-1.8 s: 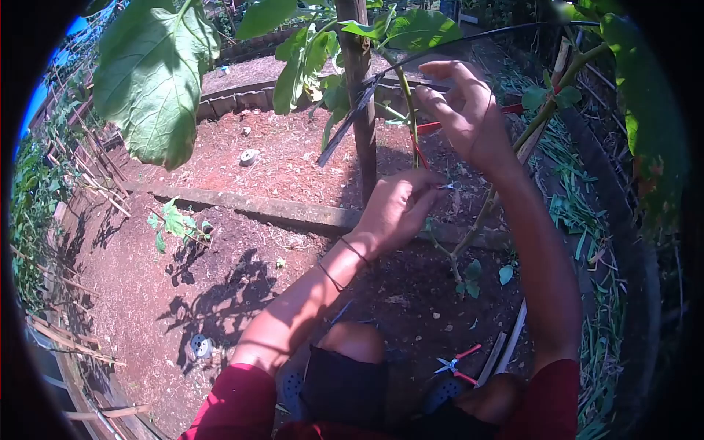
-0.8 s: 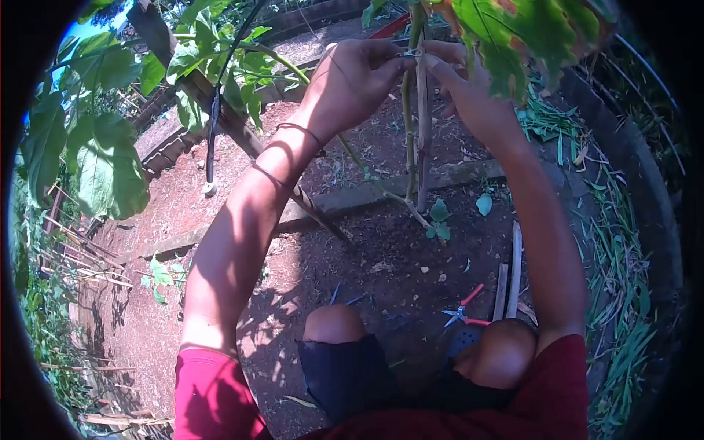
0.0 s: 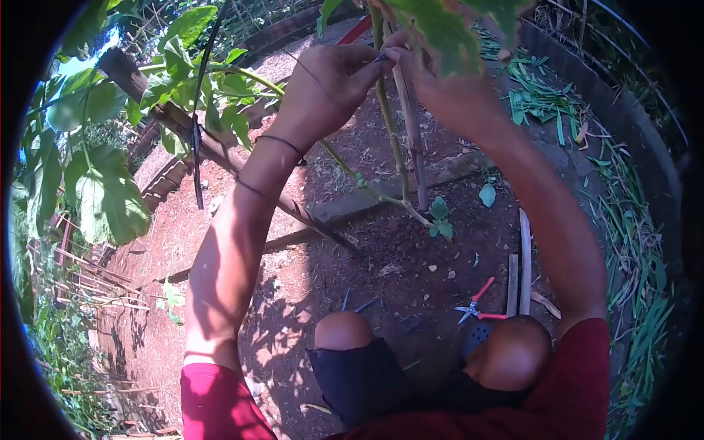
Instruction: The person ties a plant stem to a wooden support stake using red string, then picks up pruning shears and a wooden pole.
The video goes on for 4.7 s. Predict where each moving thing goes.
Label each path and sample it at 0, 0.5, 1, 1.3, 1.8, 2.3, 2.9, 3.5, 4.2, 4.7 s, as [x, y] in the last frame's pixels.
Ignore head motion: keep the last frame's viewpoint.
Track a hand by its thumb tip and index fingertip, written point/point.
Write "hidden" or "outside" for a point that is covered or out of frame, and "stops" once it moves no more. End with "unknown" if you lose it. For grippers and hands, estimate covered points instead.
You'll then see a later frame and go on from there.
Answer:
red string with metal clip: [380, 57] [360, 36] [368, 32] [389, 3] [397, 7] [402, 14] [421, 26] [424, 27] [411, 32] [402, 35]
left hand: [385, 68]/[378, 59] [362, 53]/[356, 43] [383, 15]/[395, 36] [384, 10]/[390, 16] [388, 14]/[385, 16] [397, 21]/[390, 24] [419, 22]/[408, 42] [424, 21]/[404, 51] [433, 23]/[414, 33] [396, 42]/[385, 51]
right hand: [396, 51]/[395, 45] [403, 28]/[412, 28] [420, 4]/[424, 1] outside outside/[418, 17] [424, 2]/[423, 23] [420, 1]/[416, 23] [418, 1]/[421, 28] [416, 9]/[416, 27] [420, 13]/[413, 28]

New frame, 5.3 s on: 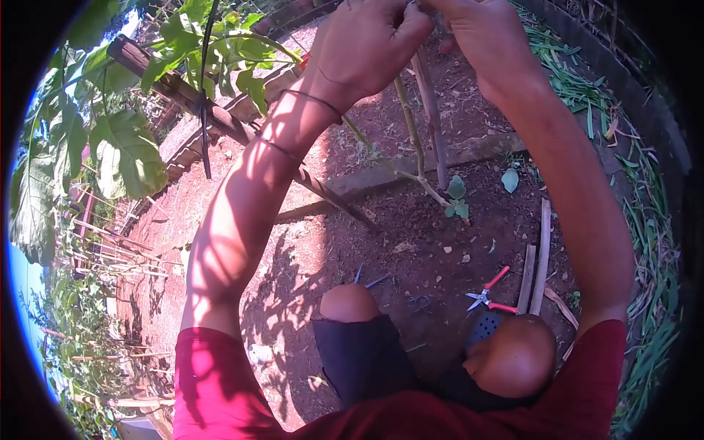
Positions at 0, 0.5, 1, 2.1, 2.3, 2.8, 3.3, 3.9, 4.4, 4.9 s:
red string with metal clip: [420, 5] [410, 6] [401, 46] [358, 159] [361, 154] [355, 95] [387, 30] outside [373, 15] [378, 33]
left hand: [430, 5]/[408, 24] [432, 9]/[424, 16] [410, 60]/[389, 56] [350, 163]/[333, 163] [347, 161]/[335, 159] [355, 109]/[337, 105] [391, 49]/[383, 54] outside/[408, 3] [372, 15]/[363, 48] [355, 39]/[365, 48]
right hand: outside/[422, 6] outside/[416, 13] [414, 44]/[411, 50] [363, 160]/[361, 155] [366, 157]/[363, 152] [363, 100]/[364, 99] [391, 21]/[392, 29] outside [379, 14]/[372, 15] [417, 28]/[411, 19]

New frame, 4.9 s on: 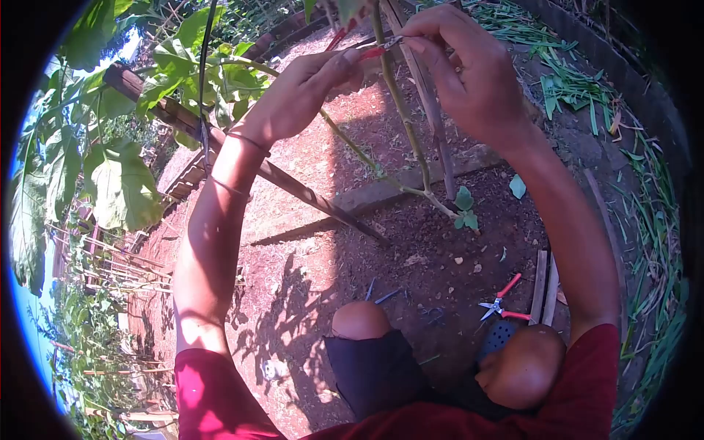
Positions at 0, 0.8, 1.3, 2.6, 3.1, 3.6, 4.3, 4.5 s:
red string with metal clip: [374, 51] [387, 66] [394, 75] [341, 93] [357, 86] [358, 87] [359, 63] [362, 54]
left hand: [352, 58]/[363, 66] [367, 48]/[400, 74] [382, 71]/[388, 101] [309, 116]/[347, 101] [333, 101]/[357, 88] [342, 82]/[376, 96] [353, 79]/[362, 86] [341, 63]/[351, 84]
right hand: [413, 43]/[407, 34] [418, 57]/[407, 49] [417, 77]/[405, 67] [363, 84]/[348, 76] unknown

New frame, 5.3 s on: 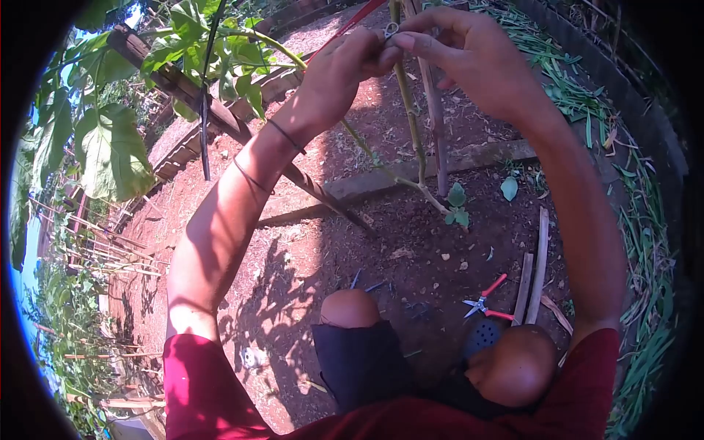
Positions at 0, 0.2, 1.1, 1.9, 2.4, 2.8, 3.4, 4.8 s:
red string with metal clip: [389, 35] [395, 33] [385, 9] outside outside outside outside outside
left hand: [378, 47]/[383, 54] [386, 44]/[397, 55] [356, 17]/[377, 35] outside outside/[435, 2] outside outside/[419, 4] outside/[419, 7]
right hand: [406, 38]/[414, 42] [402, 39]/[410, 41] outside outside outside outside outside outside

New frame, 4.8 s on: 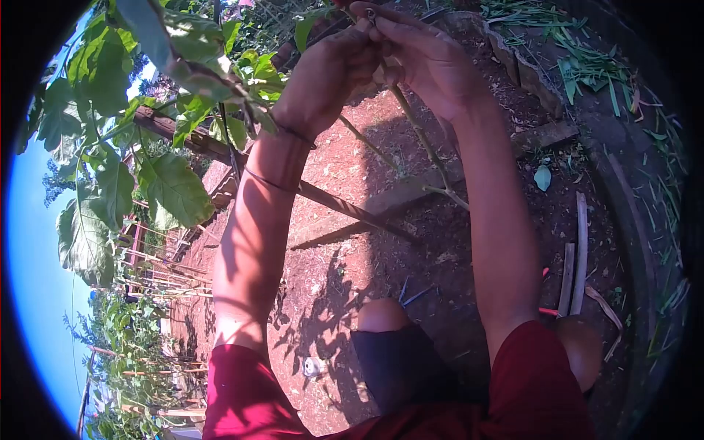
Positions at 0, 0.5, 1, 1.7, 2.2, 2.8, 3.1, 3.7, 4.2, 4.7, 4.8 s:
red string with metal clip: [371, 19] [370, 9] [369, 4] [363, 12] [369, 12] [356, 16] [352, 12] [377, 52] [355, 90] [351, 92] [339, 90]
left hand: [363, 34]/[377, 41] [364, 19]/[378, 28] [367, 10]/[383, 14] [358, 15]/[377, 25] [368, 13]/[381, 29] [349, 42]/[360, 56] [352, 34]/[368, 52] [368, 61]/[378, 76] [345, 97]/[364, 111] [338, 118]/[357, 132] [332, 113]/[352, 128]
right hand: [390, 19]/[357, 11] [388, 0]/[367, 4] outside [383, 13]/[377, 14] [384, 10]/[379, 13] outside outside [392, 24]/[392, 37] [357, 64]/[356, 73] [377, 61]/[365, 82] [368, 64]/[354, 83]

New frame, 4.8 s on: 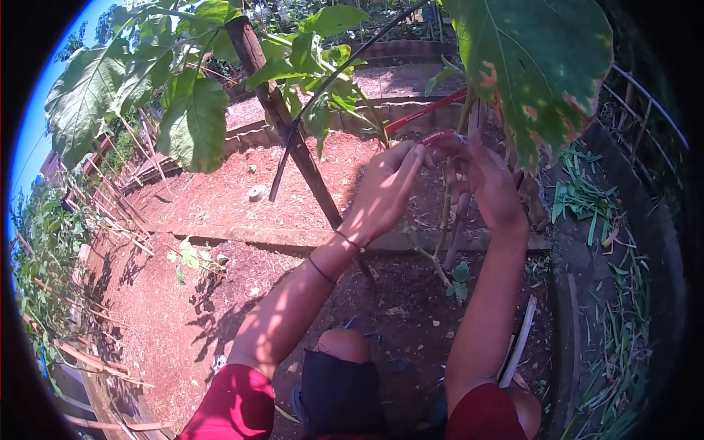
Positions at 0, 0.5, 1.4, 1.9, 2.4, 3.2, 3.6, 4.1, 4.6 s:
red string with metal clip: [437, 139] [433, 114] [395, 156] [382, 175] [376, 167] [399, 118] [390, 119] [393, 142] [391, 150]
left hand: [424, 154]/[424, 173] [428, 137]/[434, 134] [382, 183]/[381, 176] [379, 194]/[382, 183] [373, 186]/[375, 176] [402, 153]/[410, 152] [415, 151]/[417, 145] [419, 159]/[417, 153] [423, 184]/[412, 162]
right hand: [473, 136]/[445, 140] [427, 123]/[421, 126] [389, 162]/[384, 171] [376, 189]/[372, 194] [369, 180]/[365, 185] [388, 123]/[395, 127] [391, 117]/[399, 109] [398, 131]/[406, 129] [396, 144]/[412, 145]

